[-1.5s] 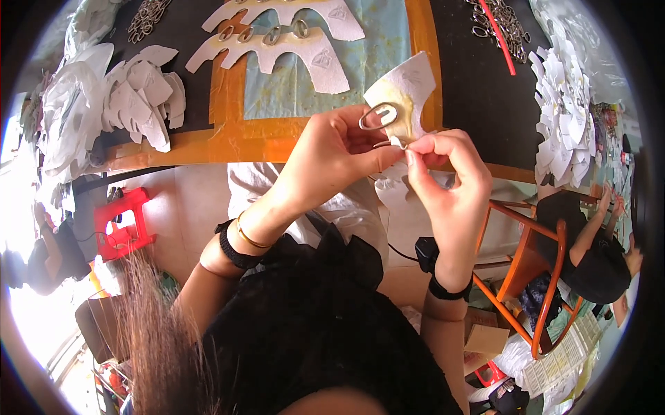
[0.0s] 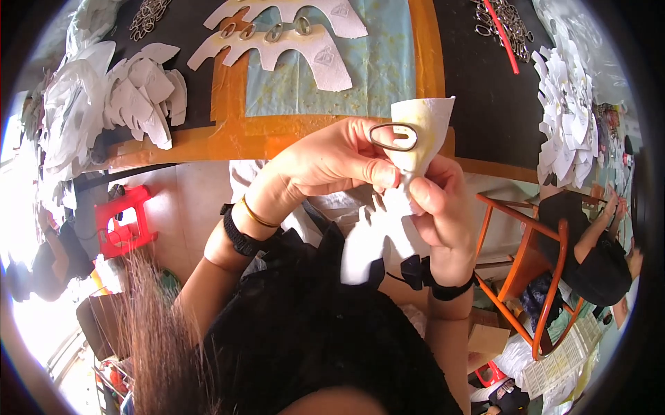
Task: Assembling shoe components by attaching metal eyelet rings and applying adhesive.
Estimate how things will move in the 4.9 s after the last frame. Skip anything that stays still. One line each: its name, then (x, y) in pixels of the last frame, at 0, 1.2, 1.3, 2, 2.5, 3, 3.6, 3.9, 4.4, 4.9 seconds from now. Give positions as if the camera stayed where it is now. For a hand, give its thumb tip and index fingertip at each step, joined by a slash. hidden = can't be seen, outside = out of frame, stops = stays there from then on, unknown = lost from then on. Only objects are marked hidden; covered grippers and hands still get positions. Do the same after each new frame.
white shoe upper piece with metal rings: (403, 187) (416, 156) (417, 153) (415, 154) (416, 157) (412, 181) (423, 208) (393, 201) (408, 163) (424, 156)
left hand: (397, 171)/(412, 149) (404, 167)/(402, 150) (404, 165)/(401, 150) (403, 164)/(396, 155) (404, 171)/(401, 159) (406, 182)/(398, 174) (393, 205)/(399, 191) (409, 182)/(399, 171) (401, 152)/(395, 142) (395, 165)/(385, 154)
right hand: (409, 181)/(398, 178) (419, 160)/(430, 153) (420, 159)/(431, 153) (419, 162)/(429, 156) (418, 160)/(431, 160) (421, 169)/(434, 160) (418, 203)/(416, 201) (425, 166)/(440, 161) (448, 162)/(455, 148) (411, 163)/(416, 149)

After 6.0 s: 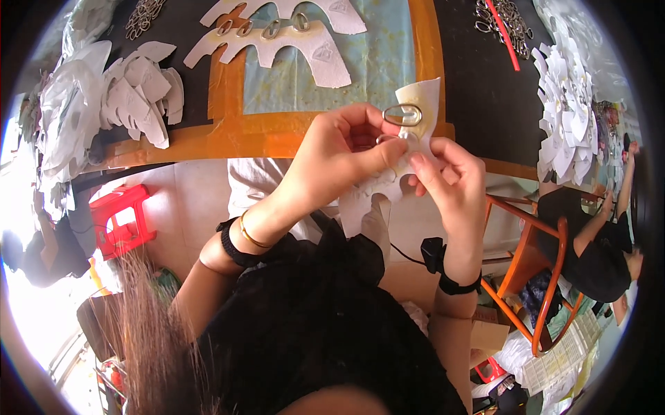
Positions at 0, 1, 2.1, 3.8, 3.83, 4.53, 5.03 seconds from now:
white shoe upper piece with metal rings: (403, 161) (402, 172) (406, 179) (405, 80) (405, 80) (391, 129) (357, 101)
left hand: (404, 149)/(397, 139) (404, 149)/(393, 144) (393, 140)/(403, 124) (383, 110)/(386, 102) (383, 110)/(386, 102) (369, 104)/(379, 105) (344, 109)/(346, 107)
right hand: (414, 159)/(414, 154) (437, 151)/(420, 139) (420, 132)/(417, 152) (396, 107)/(409, 100) (398, 107)/(411, 100) (402, 120)/(410, 113) (368, 116)/(376, 107)

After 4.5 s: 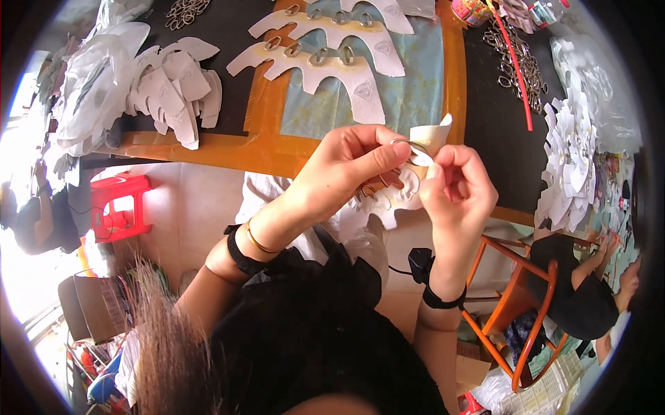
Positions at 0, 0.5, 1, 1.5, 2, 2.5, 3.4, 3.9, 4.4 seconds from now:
white shoe upper piece with metal rings: (414, 174) (389, 147) (401, 160) (396, 186) (396, 183) (403, 163) (433, 95) stops
red-handled glue brush: (517, 68) (517, 68) (517, 68) (517, 68) (517, 68) (525, 56) (530, 62) (539, 59) (552, 73)
left hand: (400, 152)/(406, 152) (380, 154)/(379, 150) (390, 166)/(390, 159) (401, 144)/(405, 152) (395, 151)/(396, 163) (423, 127)/(413, 138) outside/(480, 2) (466, 1)/outside (466, 1)/(473, 4)
right hand: (425, 168)/(432, 163) (397, 162)/(407, 156) (407, 171)/(418, 165) (419, 177)/(431, 173) (500, 114)/(512, 97) (534, 88)/(533, 74) (540, 84)/(532, 73) (544, 78)/(537, 73) (564, 95)/(556, 92)

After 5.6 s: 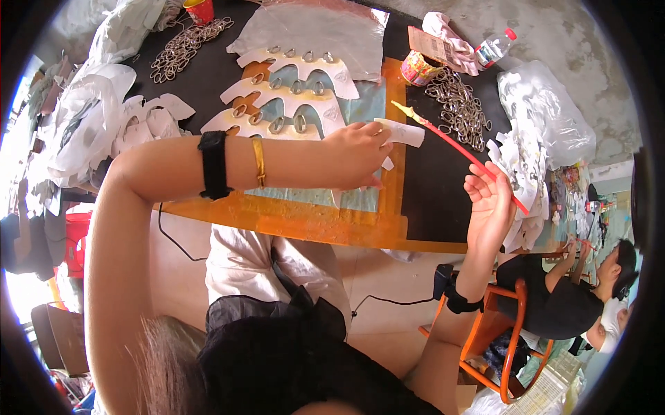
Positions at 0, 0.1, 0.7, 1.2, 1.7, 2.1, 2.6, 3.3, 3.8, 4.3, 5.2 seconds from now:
white shoe upper piece with metal rings: (393, 137) (395, 142) (394, 150) stops
red-handled glue brush: (460, 151) (458, 156) (450, 165) (449, 167) (448, 175) (442, 179) (435, 187) (445, 185) (449, 178) (442, 182) (449, 185)
left hand: (374, 182)/(389, 145) (371, 190)/(389, 150) (361, 203)/(388, 159) (361, 204)/(387, 159) unknown
right hand: (506, 178)/(489, 165) (504, 180)/(488, 168) (492, 179)/(476, 173) (487, 185)/(474, 177) (473, 195)/(467, 185) (463, 203)/(458, 193) (452, 216)/(446, 207) (472, 213)/(464, 205) (476, 202)/(468, 189) (466, 207)/(458, 199) (474, 209)/(466, 205)

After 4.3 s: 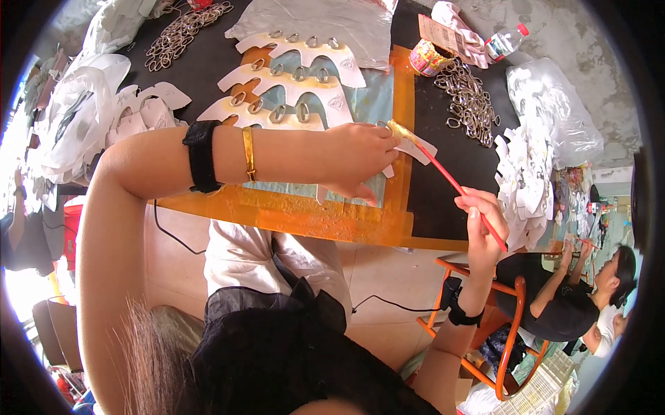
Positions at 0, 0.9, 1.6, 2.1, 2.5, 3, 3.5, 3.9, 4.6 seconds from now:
white shoe upper piece with metal rings: (403, 144) (405, 144) (403, 144) (406, 143) (407, 144) (405, 140) (407, 150) (404, 209) (349, 223)
red-handled glue brush: (451, 179) (458, 183) (511, 111) (511, 95) (501, 83) (493, 88) stops
left hand: (365, 198)/(393, 154) (366, 198)/(394, 153) (366, 198)/(392, 154) (368, 198)/(392, 153) (368, 198)/(393, 152) (370, 191)/(392, 153) (375, 190)/(394, 170) (349, 192)/(362, 142) (342, 185)/(360, 179)
right hand: (473, 207)/(465, 198) (481, 209)/(474, 204) (532, 179)/(525, 165) (538, 113)/(523, 105) (517, 88)/(503, 83) (453, 134)/(443, 126) (421, 149)/(423, 131) (453, 203)/(443, 190) (440, 172)/(421, 134)

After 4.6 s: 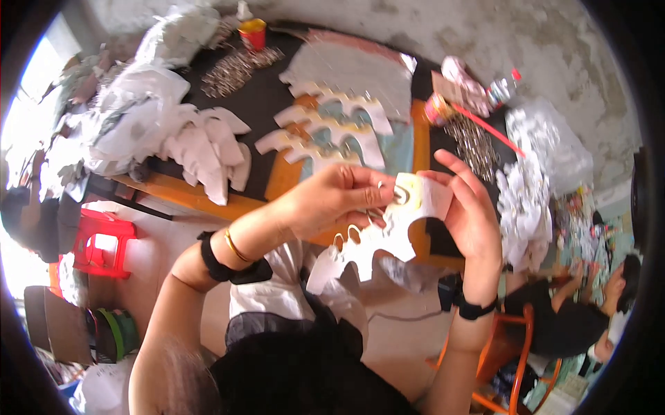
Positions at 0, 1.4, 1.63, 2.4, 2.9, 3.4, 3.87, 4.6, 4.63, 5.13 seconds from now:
white shoe upper piece with metal rings: (390, 228) (379, 266) (379, 265) (378, 263) (379, 260) (387, 215) (389, 194) (367, 228) (366, 230) (391, 265)
left hand: (389, 195)/(398, 195) (371, 243)/(385, 226) (372, 238)/(376, 232) (351, 211)/(376, 213) (361, 223)/(368, 228) (373, 212)/(382, 215) (374, 208)/(380, 208) (358, 203)/(367, 212) (358, 204)/(367, 214) (348, 222)/(346, 220)
right hand: (454, 187)/(439, 165) (408, 231)/(390, 227) (412, 232)/(395, 223) (413, 242)/(397, 226) (418, 229)/(401, 218) (388, 223)/(394, 214) (383, 214)/(391, 210) (401, 243)/(389, 222) (401, 242)/(387, 219) (418, 251)/(412, 246)

